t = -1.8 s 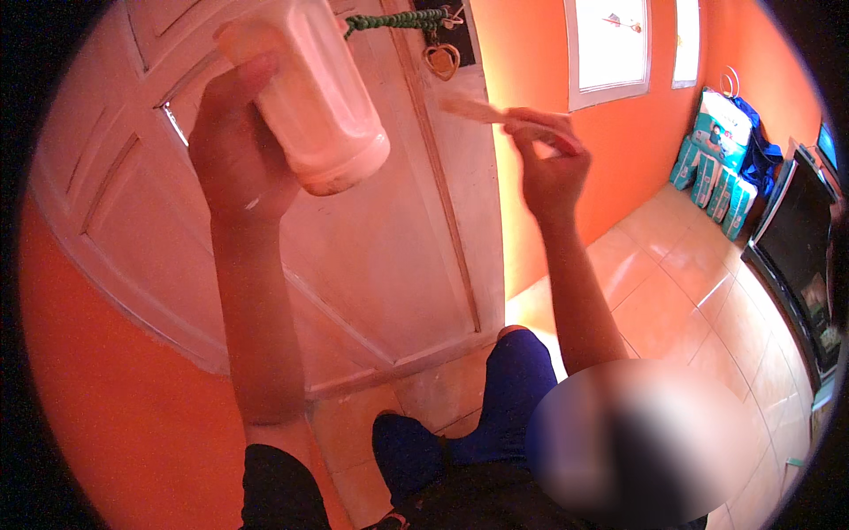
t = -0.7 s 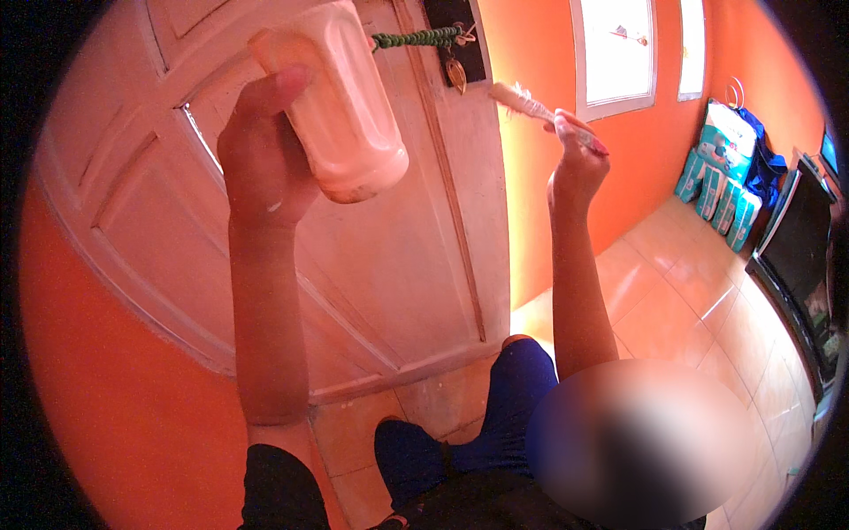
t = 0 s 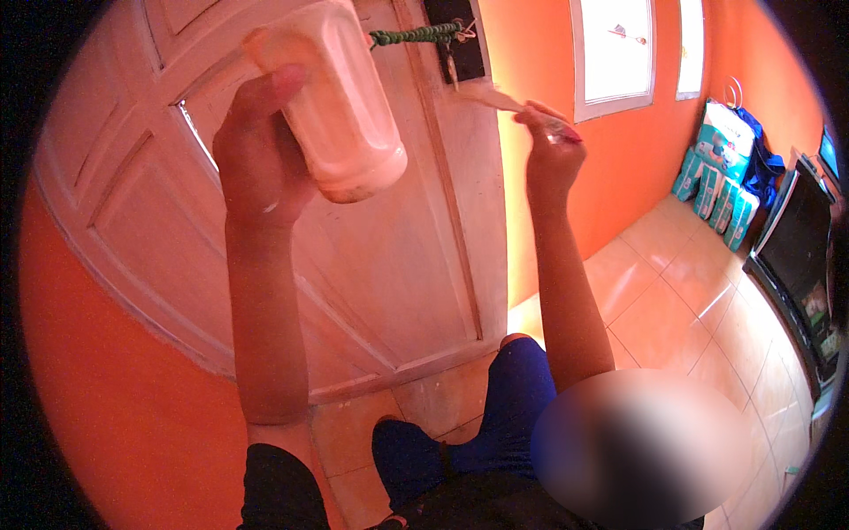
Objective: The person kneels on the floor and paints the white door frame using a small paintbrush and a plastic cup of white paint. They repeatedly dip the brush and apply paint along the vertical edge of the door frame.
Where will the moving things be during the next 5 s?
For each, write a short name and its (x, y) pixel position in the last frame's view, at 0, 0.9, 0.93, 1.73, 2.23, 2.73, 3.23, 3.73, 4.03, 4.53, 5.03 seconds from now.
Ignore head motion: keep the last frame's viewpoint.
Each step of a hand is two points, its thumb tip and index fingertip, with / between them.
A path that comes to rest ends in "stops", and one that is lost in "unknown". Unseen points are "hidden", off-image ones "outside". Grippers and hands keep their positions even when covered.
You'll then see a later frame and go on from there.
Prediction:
plastic paint cup: (332, 103) (342, 112) (339, 111) (347, 62) (340, 120) (343, 141) (345, 118) (348, 106) (337, 109) (393, 185) (418, 204)
small red-handled paintbrush: (520, 110) (524, 173) (513, 172) (460, 131) (498, 217) (505, 278) (496, 200) (481, 128) (492, 192) (522, 246) (516, 218)
string of green beads: (415, 34) (422, 42) (418, 39) (419, 17) (398, 55) (411, 48) (421, 43) (409, 36) (396, 42) (430, 88) (445, 105)
left hand: (280, 74)/(323, 39) (276, 83)/(323, 48) (276, 85)/(321, 49) (277, 20)/(293, 6) (291, 84)/(319, 56) (241, 126)/(254, 107) (242, 97)/(260, 72) (247, 87)/(271, 67) (280, 70)/(308, 44) (384, 167)/(398, 146) (417, 193)/(415, 168)
right hand: (530, 115)/(526, 112) (518, 173)/(521, 166) (509, 175)/(511, 169) (456, 146)/(454, 138) (505, 214)/(504, 214) (508, 284)/(502, 280) (505, 210)/(492, 202) (484, 142)/(473, 136) (502, 196)/(490, 192) (529, 241)/(529, 242) (515, 225)/(523, 221)

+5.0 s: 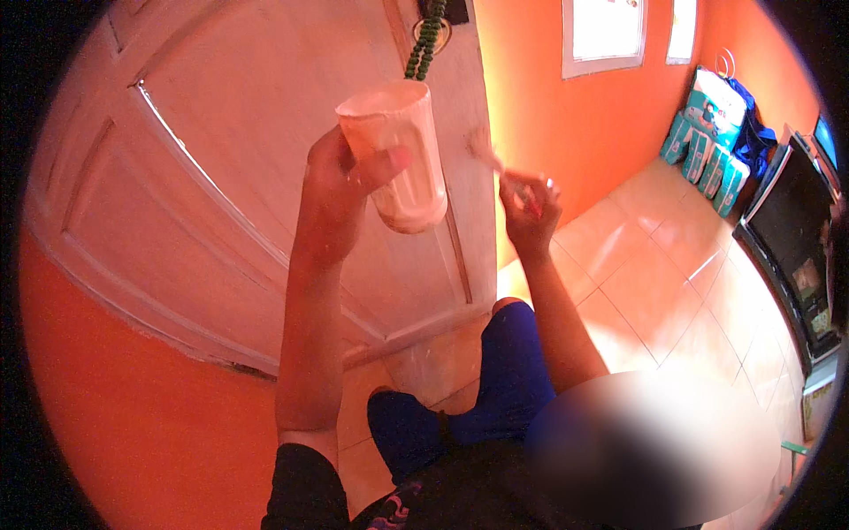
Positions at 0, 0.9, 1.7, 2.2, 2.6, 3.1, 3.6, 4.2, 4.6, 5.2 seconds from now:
plastic paint cup: (397, 155) (353, 218) (392, 386) (388, 393) (387, 395) (384, 399) (383, 402) (384, 408) (380, 410) (383, 418)
small red-handled paintbrush: (503, 172) (476, 222) (491, 183) (534, 164) (500, 259) (488, 265) (473, 252) (490, 288) (455, 203) (481, 301)
string of green beads: (426, 42) (401, 150) stops
left hand: (395, 141)/(392, 118) (353, 230)/(347, 196) (400, 387)/(386, 374) (393, 394)/(382, 383) (393, 394)/(383, 384) (388, 399)/(378, 391) (384, 402)/(374, 394) (386, 407)/(375, 400) (384, 410)/(374, 401) (385, 418)/(375, 409)
right hand: (503, 181)/(511, 176) (478, 225)/(481, 224) (504, 195)/(500, 199) (540, 173)/(528, 176) (515, 250)/(509, 253) (489, 254)/(491, 256) (481, 248)/(478, 249) (492, 276)/(491, 279) (460, 219)/(462, 216) (479, 305)/(482, 304)

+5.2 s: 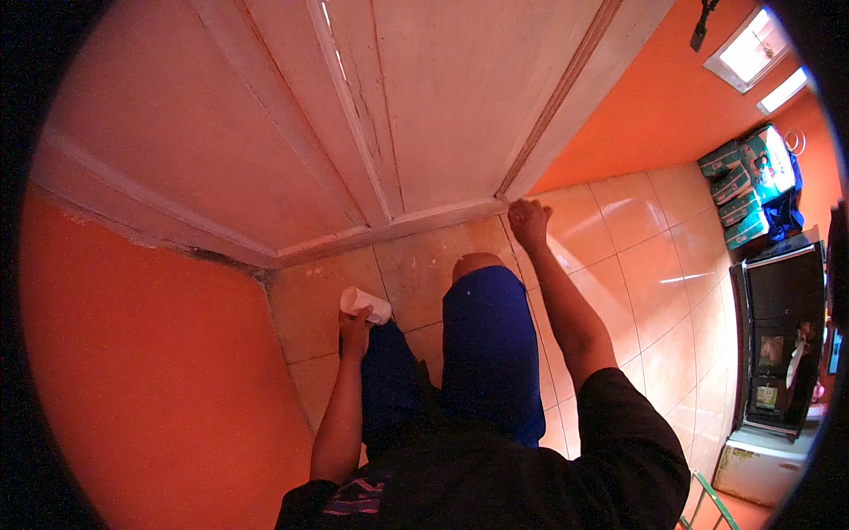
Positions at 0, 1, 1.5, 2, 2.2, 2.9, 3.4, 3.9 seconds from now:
plastic paint cup: (365, 306) (427, 288) (495, 326) (514, 330) (499, 325) (475, 304) (501, 301) (528, 298)
small red-handled paintbrush: (515, 207) (617, 233) (570, 326) (562, 326) (545, 319) (522, 320) (540, 314) (557, 309)
left hand: (369, 307)/(357, 294) (444, 301)/(420, 274) (497, 347)/(485, 307) (510, 348)/(499, 307) (501, 342)/(492, 304) (486, 319)/(480, 281) (531, 321)/(535, 281) (536, 319)/(530, 281)
right hand: (511, 209)/(514, 209) (619, 244)/(624, 238) (575, 330)/(585, 324) (562, 331)/(571, 321) (545, 323)/(556, 313) (511, 327)/(511, 314) (549, 314)/(548, 312) (548, 308)/(552, 300)

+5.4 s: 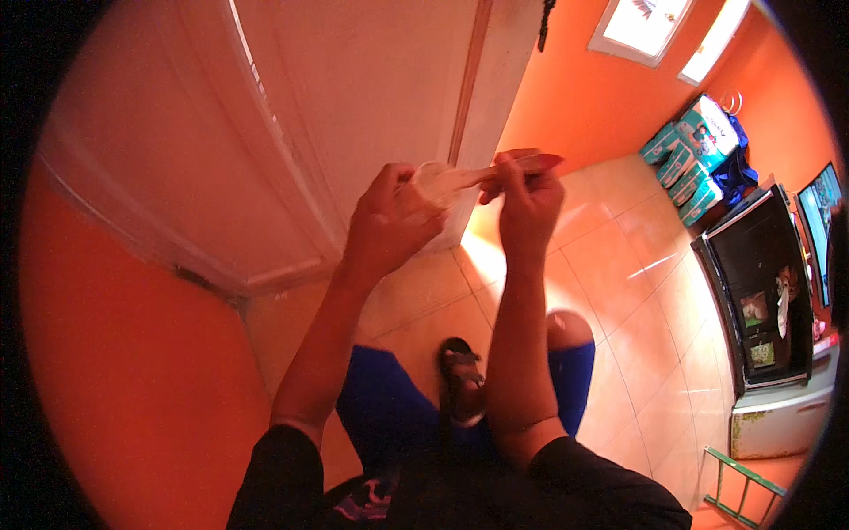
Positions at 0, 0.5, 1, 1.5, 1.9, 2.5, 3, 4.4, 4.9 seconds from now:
plastic paint cup: (426, 191) (432, 230) (402, 245) (450, 217) (436, 226) (427, 234) (396, 231) (359, 243) (371, 234)
small red-handled paintbrush: (488, 174) (480, 205) (477, 225) (513, 194) (518, 184) (525, 187) (507, 182) (505, 180) (541, 128)
left hand: (437, 215)/(412, 173) (445, 247)/(421, 219) (427, 260)/(397, 234) (480, 234)/(443, 200) (465, 236)/(423, 211) (443, 247)/(417, 216) (419, 244)/(393, 216) (387, 255)/(359, 228) (398, 248)/(369, 220)
right hand: (497, 156)/(493, 163) (472, 195)/(473, 205) (488, 211)/(484, 215) (538, 180)/(523, 181) (546, 183)/(536, 179) (542, 204)/(542, 194) (516, 194)/(514, 188) (514, 183)/(512, 177) (548, 139)/(544, 134)

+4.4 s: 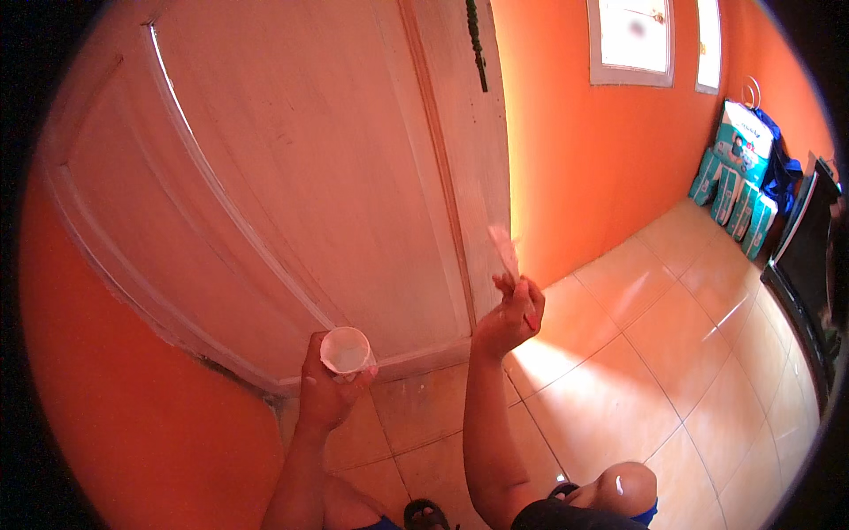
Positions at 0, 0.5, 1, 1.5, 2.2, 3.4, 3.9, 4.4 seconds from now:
plastic paint cup: (346, 354) (354, 345) (368, 351) (354, 357) (350, 353) (344, 346) (357, 352) (338, 350)
small red-handled paintbrush: (513, 272) (534, 201) (513, 301) (507, 208) (481, 276) (521, 218) (506, 250) (511, 260)
left hand: (376, 366)/(347, 339) (384, 361)/(355, 331) (394, 365)/(366, 337) (383, 372)/(354, 341) (375, 368)/(350, 339) (368, 361)/(343, 334) (383, 368)/(355, 338) (365, 366)/(338, 336)
right hand: (523, 274)/(523, 267) (544, 213)/(542, 208) (518, 303)/(516, 302) (516, 212)/(514, 213) (485, 275)/(486, 275) (515, 196)/(511, 198) (498, 233)/(496, 237) (513, 255)/(513, 257)

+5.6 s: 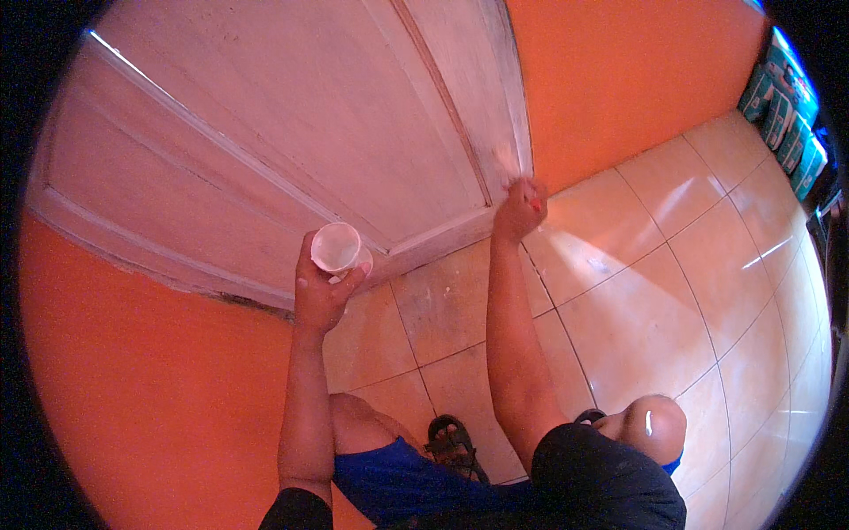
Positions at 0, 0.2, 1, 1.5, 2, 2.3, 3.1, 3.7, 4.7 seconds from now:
plastic paint cup: (340, 250) (343, 245) (341, 248) (341, 249) (339, 248) (332, 249) (334, 253) (344, 246) (359, 245)
small red-handled paintbrush: (519, 182) (518, 202) (493, 174) (500, 195) (499, 193) (511, 236) (516, 248) (526, 225) (513, 180)
left hand: (368, 264)/(337, 235) (370, 259)/(341, 231) (368, 263)/(339, 230) (367, 265)/(341, 235) (366, 262)/(339, 234) (357, 262)/(329, 235) (358, 267)/(332, 241) (370, 261)/(344, 234) (383, 262)/(355, 234)
right hand: (520, 177)/(518, 181) (515, 200)/(514, 202) (492, 167)/(492, 165) (500, 193)/(499, 191) (501, 193)/(502, 193) (511, 236)/(511, 233) (515, 246)/(517, 245) (527, 224)/(526, 223) (511, 176)/(507, 175)

